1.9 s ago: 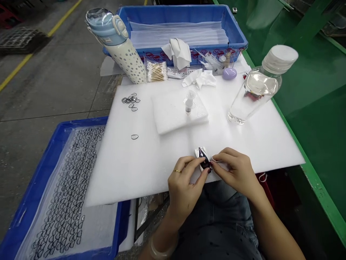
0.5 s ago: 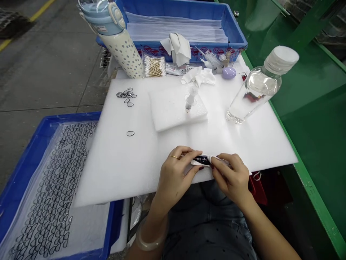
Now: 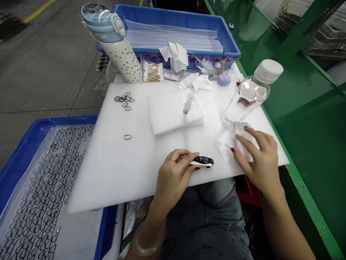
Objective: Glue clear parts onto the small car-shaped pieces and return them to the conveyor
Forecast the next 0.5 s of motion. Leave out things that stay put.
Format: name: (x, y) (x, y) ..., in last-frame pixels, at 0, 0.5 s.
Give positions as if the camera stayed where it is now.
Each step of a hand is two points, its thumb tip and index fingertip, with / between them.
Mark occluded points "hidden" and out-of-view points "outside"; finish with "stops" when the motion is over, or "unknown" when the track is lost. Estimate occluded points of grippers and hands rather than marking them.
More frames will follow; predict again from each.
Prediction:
right hand: (234, 151)/(234, 139) (210, 163)/(207, 158)

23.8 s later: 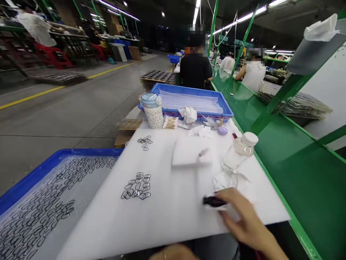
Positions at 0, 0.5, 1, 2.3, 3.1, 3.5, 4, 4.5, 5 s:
black and white toy car: (215, 202) (194, 220) (207, 229) (207, 221) (207, 221) (207, 222) (206, 219) (208, 226) (207, 230)
clear glue syringe: (203, 154) (198, 156) (251, 223) (241, 213) (242, 220) (242, 225) (234, 230) (195, 150) (195, 150)
right hand: (227, 212)/(218, 197) (194, 159)/(197, 160) (239, 218)/(231, 212) (271, 208)/(240, 229) (271, 215)/(239, 232) (273, 224)/(238, 237) (276, 244)/(238, 254) (199, 146)/(198, 139) (245, 150)/(245, 150)

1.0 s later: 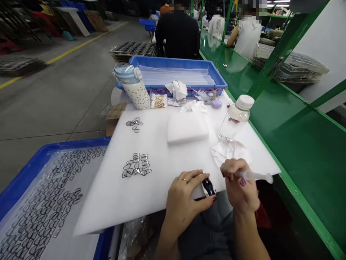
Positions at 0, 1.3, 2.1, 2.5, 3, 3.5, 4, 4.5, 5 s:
black and white toy car: (208, 188) (206, 185) (206, 185) (206, 185) (205, 183) (208, 186) (202, 189) (201, 186) (204, 186)
clear glue syringe: (248, 176) (239, 170) (239, 175) (240, 180) (233, 184) (188, 122) stops
black tweezers: hidden hidden hidden hidden hidden hidden (242, 119) (245, 117) (272, 135)
left hand: (208, 194)/(208, 175) (212, 183)/(207, 174) (210, 184)/(207, 174) (211, 184)/(207, 173) (210, 186)/(208, 174) (209, 191)/(209, 175) (202, 194)/(208, 178) (204, 190)/(208, 177) (210, 190)/(208, 175)
right hand: (236, 173)/(229, 170) (267, 160)/(238, 182) (267, 164)/(237, 184) (269, 171)/(237, 188) (273, 184)/(237, 199) (190, 112)/(188, 106) (241, 119)/(241, 120) (247, 119)/(244, 119) (265, 137)/(265, 138)

